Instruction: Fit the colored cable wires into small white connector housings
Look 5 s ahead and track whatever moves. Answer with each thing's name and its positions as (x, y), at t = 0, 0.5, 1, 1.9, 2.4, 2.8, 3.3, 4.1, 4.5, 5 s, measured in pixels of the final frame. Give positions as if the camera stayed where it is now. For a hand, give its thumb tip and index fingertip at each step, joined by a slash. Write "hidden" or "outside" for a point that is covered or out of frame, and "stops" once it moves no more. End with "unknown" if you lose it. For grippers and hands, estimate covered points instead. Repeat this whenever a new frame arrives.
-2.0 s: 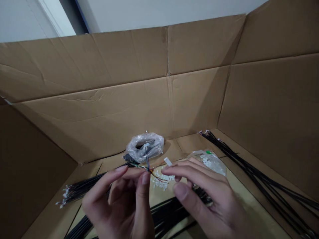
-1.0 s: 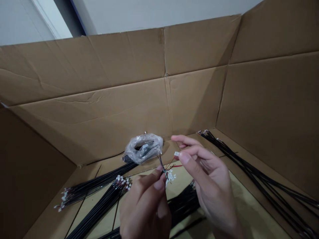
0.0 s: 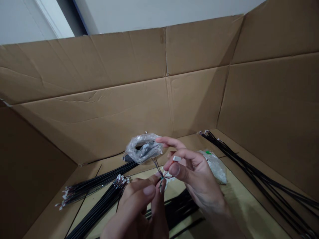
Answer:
black cable with colored wires: (162, 177) (162, 178) (159, 180) (161, 180) (172, 175) (172, 176) (158, 171) (139, 166) stops
small white connector housing: (176, 159) (176, 159) (175, 161) (176, 165) (174, 162) (173, 160) (173, 158) (150, 150) stops
right hand: (163, 165)/(166, 170) (159, 170)/(162, 176) (159, 172)/(164, 179) (169, 164)/(174, 173) (178, 160)/(180, 172) (179, 159)/(180, 171) (197, 147)/(197, 161) (240, 139)/(231, 183) (203, 153)/(200, 178) (159, 168)/(156, 177)

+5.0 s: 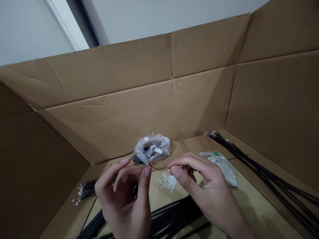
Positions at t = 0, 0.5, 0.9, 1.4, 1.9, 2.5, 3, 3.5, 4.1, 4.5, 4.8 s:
black cable with colored wires: (150, 165) (152, 166) (156, 167) (158, 165) (156, 167) (156, 168) (161, 168) (161, 177) (160, 184) (157, 179) (150, 176)
small white connector housing: (159, 151) (161, 152) (167, 153) (169, 151) (168, 153) (168, 154) (174, 157) (177, 167) (183, 172) (180, 171) (173, 176)
left hand: (148, 168)/(124, 161) (149, 170)/(126, 162) (154, 171)/(133, 161) (155, 169)/(142, 157) (154, 170)/(131, 158) (152, 172)/(129, 160) (155, 172)/(137, 164) (161, 183)/(174, 181) (166, 185)/(174, 190) (164, 184)/(172, 190) (161, 181)/(166, 186)
right hand: (169, 166)/(167, 175) (165, 168)/(164, 175) (165, 169)/(164, 174) (173, 163)/(166, 166) (175, 163)/(172, 167) (171, 165)/(171, 174) (179, 159)/(176, 168) (186, 165)/(183, 176) (188, 173)/(185, 173) (177, 167)/(180, 177) (171, 173)/(177, 182)

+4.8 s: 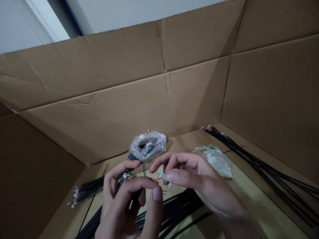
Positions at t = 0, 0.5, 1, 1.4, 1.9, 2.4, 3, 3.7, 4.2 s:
black cable with colored wires: (141, 178) (139, 175) (138, 175) (139, 175) (135, 188) (133, 187) (135, 187) (131, 186) (148, 180)
small white connector housing: (165, 177) (161, 175) (161, 174) (161, 175) (158, 174) (156, 175) (154, 174) (123, 180) (155, 175)
left hand: (153, 182)/(158, 188) (152, 182)/(155, 187) (150, 182)/(152, 187) (150, 182)/(152, 186) (152, 179)/(154, 184) (149, 179)/(150, 182) (148, 176)/(150, 176) (124, 176)/(125, 182) (148, 176)/(154, 179)
right hand: (163, 174)/(169, 183) (159, 172)/(166, 180) (158, 172)/(164, 180) (158, 170)/(163, 179) (156, 173)/(160, 181) (155, 173)/(156, 183) (153, 180)/(153, 180) (142, 197)/(145, 208) (158, 174)/(157, 183)

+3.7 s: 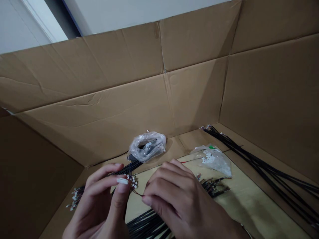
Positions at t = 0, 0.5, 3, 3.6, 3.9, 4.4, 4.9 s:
black cable with colored wires: (130, 186) (148, 180) (166, 181) (169, 180) (167, 180) (165, 179) (165, 181)
small white connector housing: (123, 181) (155, 175) (183, 174) (187, 171) (185, 170) (181, 169) (183, 172)
left hand: (123, 176)/(124, 182) (148, 176)/(153, 179) (164, 184)/(171, 201) (167, 181)/(173, 199) (164, 183)/(171, 199) (160, 182)/(169, 194) (161, 183)/(172, 198)
right hand: (141, 197)/(145, 208) (157, 174)/(157, 183) (167, 157)/(159, 160) (169, 159)/(172, 165) (172, 157)/(173, 164) (174, 158)/(174, 165) (179, 164)/(177, 171)

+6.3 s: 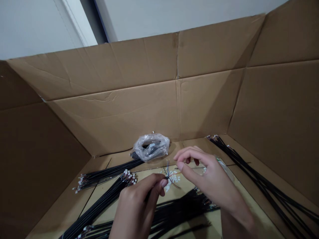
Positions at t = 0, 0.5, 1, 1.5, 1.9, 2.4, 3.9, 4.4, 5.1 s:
black cable with colored wires: (167, 178) (166, 175) (156, 170) (154, 171) (164, 179) (161, 179) (156, 176) (148, 178) (147, 177)
small white connector housing: (177, 171) (173, 167) (169, 163) (168, 162) (171, 165) (175, 171) (171, 170) (169, 177) (167, 177)
left hand: (163, 178)/(166, 196) (162, 176)/(164, 194) (152, 173)/(158, 183) (150, 174)/(152, 187) (161, 179)/(162, 198) (155, 179)/(159, 195) (159, 184)/(168, 189) (154, 181)/(163, 184) (154, 182)/(162, 183)
right hand: (179, 164)/(179, 170) (175, 166)/(172, 172) (169, 168)/(169, 177) (169, 165)/(167, 175) (171, 165)/(172, 175) (171, 167)/(174, 176) (171, 165)/(169, 171) (166, 173)/(168, 185) (165, 173)/(168, 185)

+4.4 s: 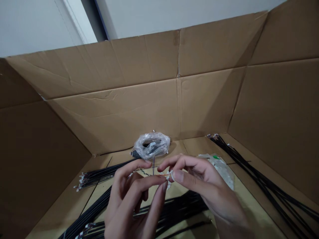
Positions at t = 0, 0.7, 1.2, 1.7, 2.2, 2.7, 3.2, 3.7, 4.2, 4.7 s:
black cable with colored wires: (151, 176) (149, 175) (148, 174) (147, 174) (145, 174) stops
small white connector housing: (172, 175) (170, 174) (169, 174) (167, 177) (165, 177) stops
left hand: (157, 179)/(166, 182) (156, 180)/(165, 181) (154, 178)/(164, 182) (153, 178)/(163, 181) (149, 176)/(160, 181) (150, 179)/(160, 182) (148, 180)/(158, 182) (149, 180)/(157, 182) stops
right hand: (169, 171)/(171, 183) (168, 171)/(171, 183) (166, 172)/(169, 184) (164, 175)/(166, 187) (162, 176)/(163, 187) (163, 173)/(164, 185) (164, 172)/(166, 184) (163, 171)/(165, 184) (163, 172)/(164, 182) (163, 175)/(164, 186)

